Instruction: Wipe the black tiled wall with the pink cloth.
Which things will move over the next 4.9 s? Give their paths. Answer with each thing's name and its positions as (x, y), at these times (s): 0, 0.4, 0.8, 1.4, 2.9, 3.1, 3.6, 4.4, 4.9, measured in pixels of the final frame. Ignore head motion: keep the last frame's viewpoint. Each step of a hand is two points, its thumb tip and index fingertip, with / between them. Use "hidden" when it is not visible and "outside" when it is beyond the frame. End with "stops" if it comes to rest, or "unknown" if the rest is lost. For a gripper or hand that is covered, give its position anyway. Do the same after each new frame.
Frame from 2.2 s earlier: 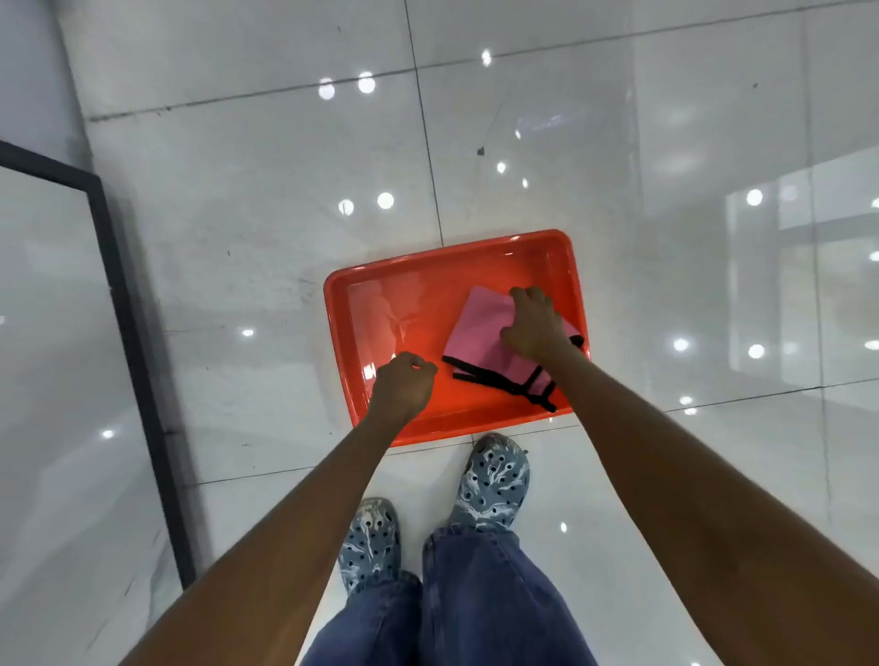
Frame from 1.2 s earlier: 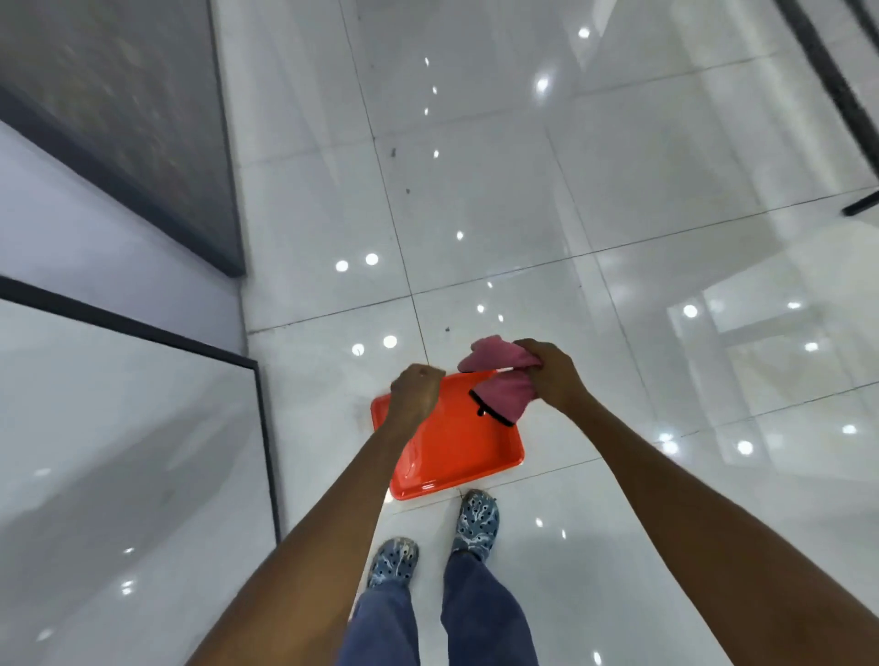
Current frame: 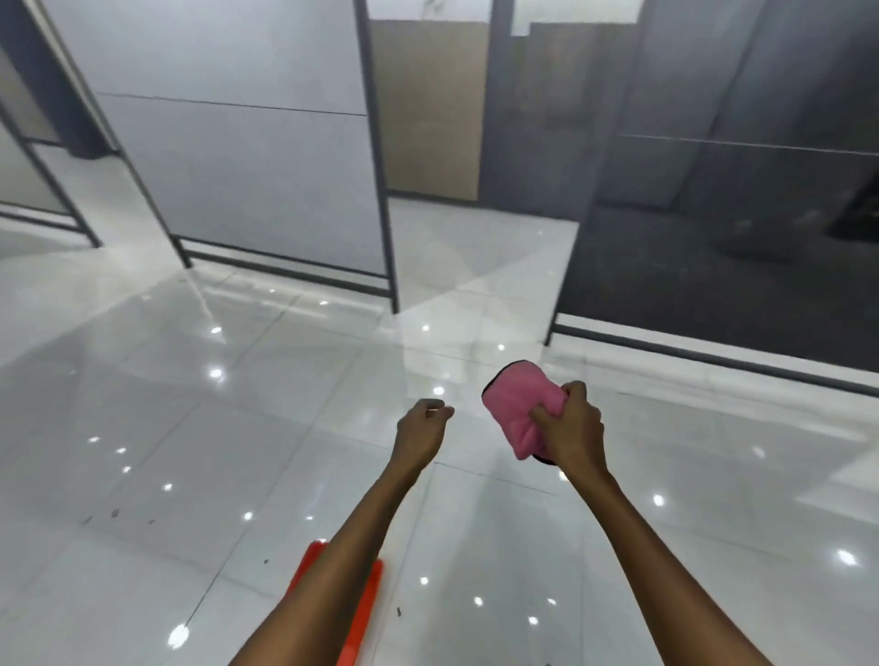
pink cloth with black trim: (523, 406) (685, 384) (701, 313) (691, 181) outside outside outside outside outside
left hand: (445, 408)/(444, 404) (608, 370)/(609, 370) (629, 302)/(626, 306) (627, 170)/(626, 177) outside outside outside outside outside
right hand: (540, 405)/(555, 398) (705, 376)/(714, 365) (720, 296)/(704, 285) (709, 166)/(708, 155) outside outside outside outside outside

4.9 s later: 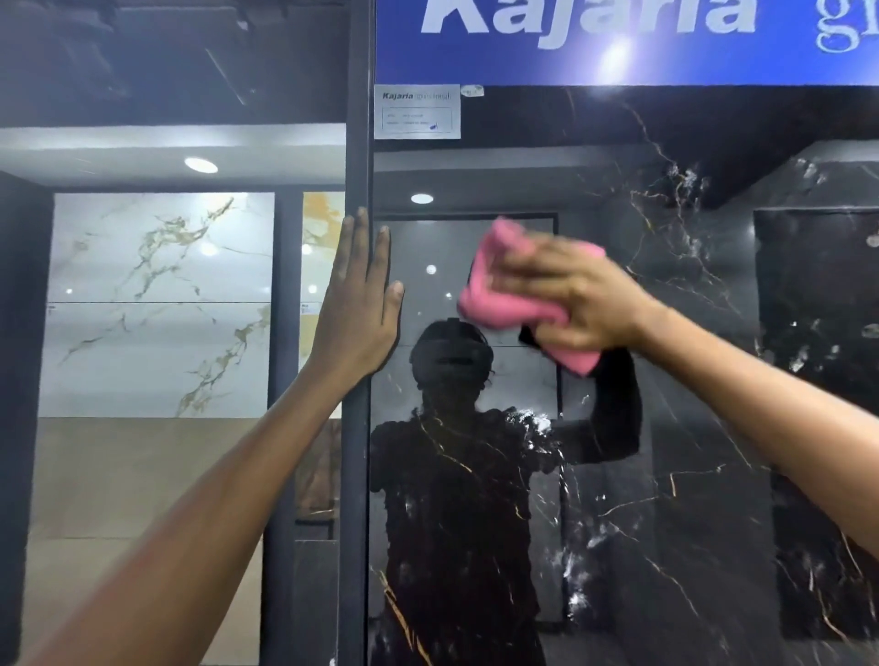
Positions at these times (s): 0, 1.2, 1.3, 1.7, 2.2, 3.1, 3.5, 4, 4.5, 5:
pink cloth with black trim: (533, 291) (434, 451) (440, 543) (413, 538) (427, 602) (565, 374) (660, 454) (615, 583) (574, 644) (548, 651)
left hand: (392, 276)/(375, 218) (382, 308)/(377, 252) (381, 314)/(378, 258) (378, 322)/(379, 269) (390, 369)/(372, 317) (420, 448)/(390, 396) (422, 478)/(394, 424) (422, 481)/(392, 428) (389, 556)/(384, 495) (393, 493)/(405, 435)
right hand: (527, 291)/(495, 247) (421, 505)/(382, 458) (438, 586)/(384, 548) (401, 588)/(352, 548) (438, 635)/(384, 601) (555, 408)/(525, 350) (642, 479)/(617, 425) (609, 576)/(563, 541) outside/(517, 642) (542, 651)/(497, 615)

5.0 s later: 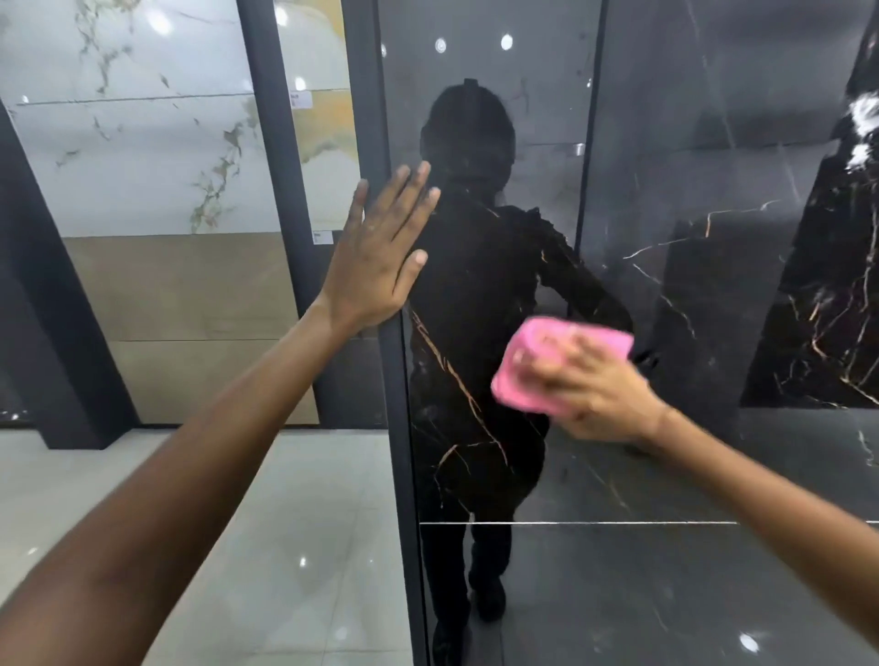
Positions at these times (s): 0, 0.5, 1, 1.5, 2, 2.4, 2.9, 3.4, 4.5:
pink cloth with black trim: (559, 367) (523, 401) (525, 455) (516, 482) (560, 495) (547, 486) (581, 419) (598, 330) (656, 238)
left hand: (420, 243)/(428, 183) (413, 245)/(426, 188) (413, 246)/(426, 190) (432, 363)/(421, 312) (429, 360)/(417, 315) (427, 356)/(413, 311) (460, 333)/(435, 287) (461, 335)/(438, 289) (511, 84)/(473, 10)
right hand: (553, 369)/(517, 343) (522, 415)/(469, 398) (522, 451)/(473, 434) (521, 491)/(471, 486) (570, 493)/(511, 480) (567, 499)/(508, 481) (572, 443)/(531, 413) (590, 372)/(560, 338) (648, 273)/(609, 240)

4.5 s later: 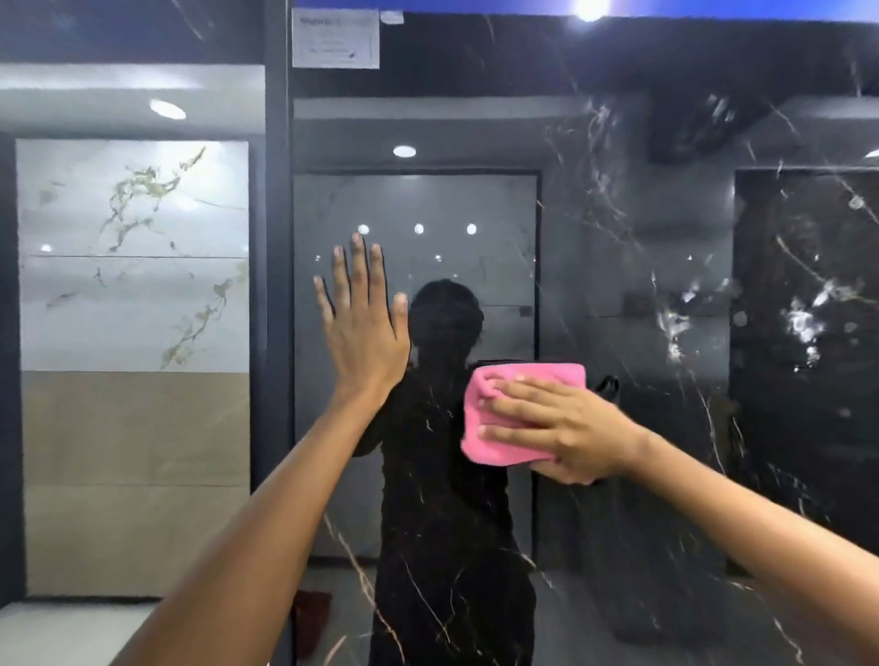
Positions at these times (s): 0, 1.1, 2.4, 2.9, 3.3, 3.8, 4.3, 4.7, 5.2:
pink cloth with black trim: (525, 413) (644, 203) (554, 183) (587, 208) (740, 49) (707, 173) (709, 244) (730, 232) (724, 278)
left hand: (394, 292)/(364, 245) (439, 219)/(405, 177) (441, 225)/(410, 176) (512, 211)/(477, 160) (535, 228)/(503, 182) (532, 230)/(501, 184) (543, 338)/(520, 293) stops
right hand: (525, 444)/(483, 414) (643, 221)/(642, 185) (541, 241)/(504, 179) (599, 255)/(562, 201) (688, 104)/(675, 38) (688, 221)/(659, 161) (690, 327)/(645, 277) (704, 292)/(666, 242) (712, 316)/(683, 266)

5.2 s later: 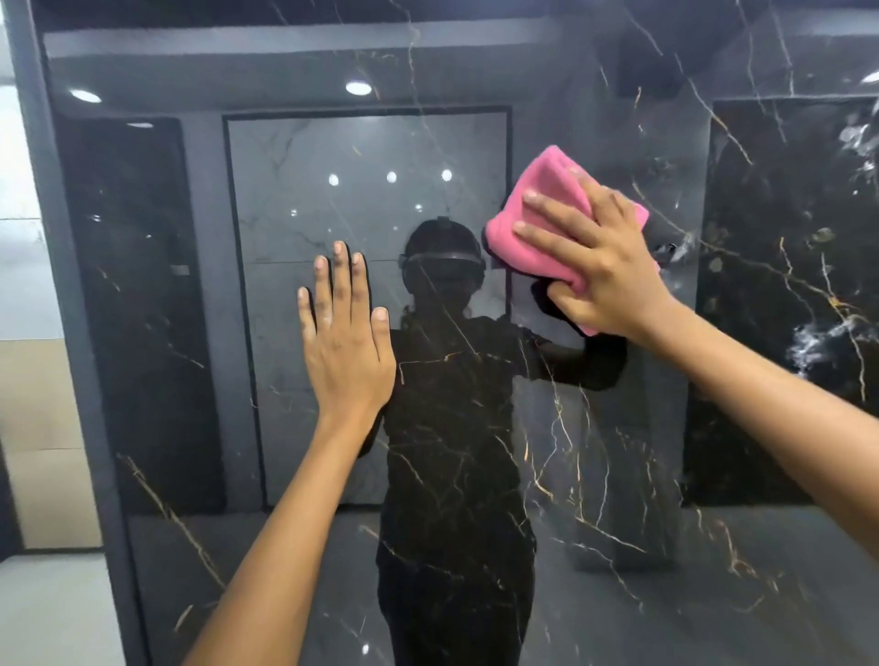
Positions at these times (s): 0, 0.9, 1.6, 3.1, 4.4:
pink cloth with black trim: (563, 231) (527, 442) (551, 355) (547, 532) (641, 543)
left hand: (371, 305)/(343, 254) (361, 446)/(330, 401) (359, 448)/(328, 405) (341, 508)/(312, 467) (458, 492)/(431, 446)
right hand: (556, 274)/(517, 218) (523, 453)/(479, 422) (524, 388)/(513, 333) (522, 554)/(495, 521) (635, 565)/(592, 547)

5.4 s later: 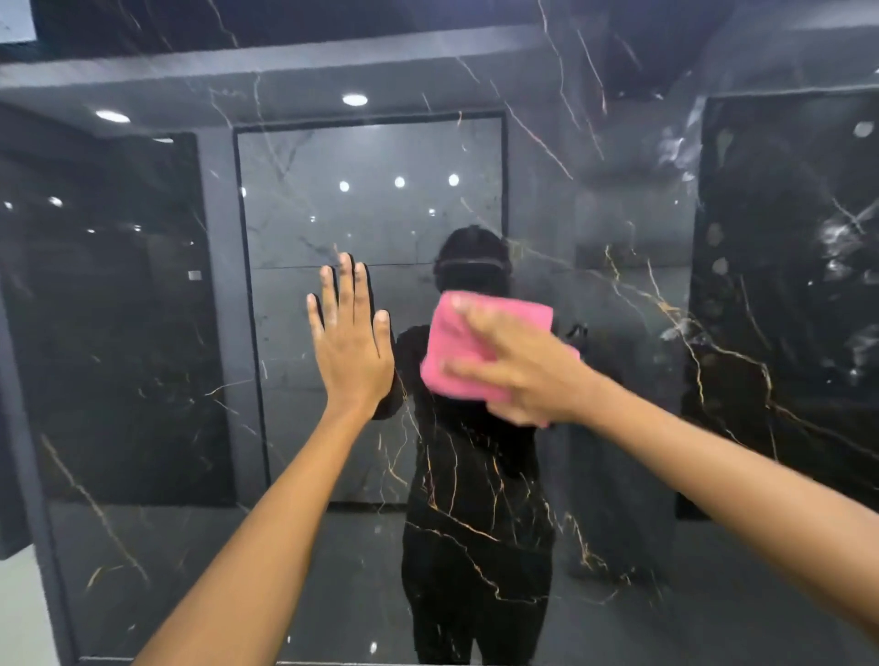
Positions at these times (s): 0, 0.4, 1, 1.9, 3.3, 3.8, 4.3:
pink cloth with black trim: (492, 350) (505, 209) (486, 208) outside (747, 99) (743, 40) (669, 207)
left hand: (374, 310)/(350, 266) (374, 308)/(349, 264) (353, 190)/(328, 143) (353, 194)/(329, 142) (483, 169)/(464, 112) stops
right hand: (484, 380)/(449, 359) (487, 252)/(468, 195) (483, 249)/(445, 203) (476, 15)/outside (719, 113)/(743, 39) (705, 74)/outside (669, 225)/(634, 174)

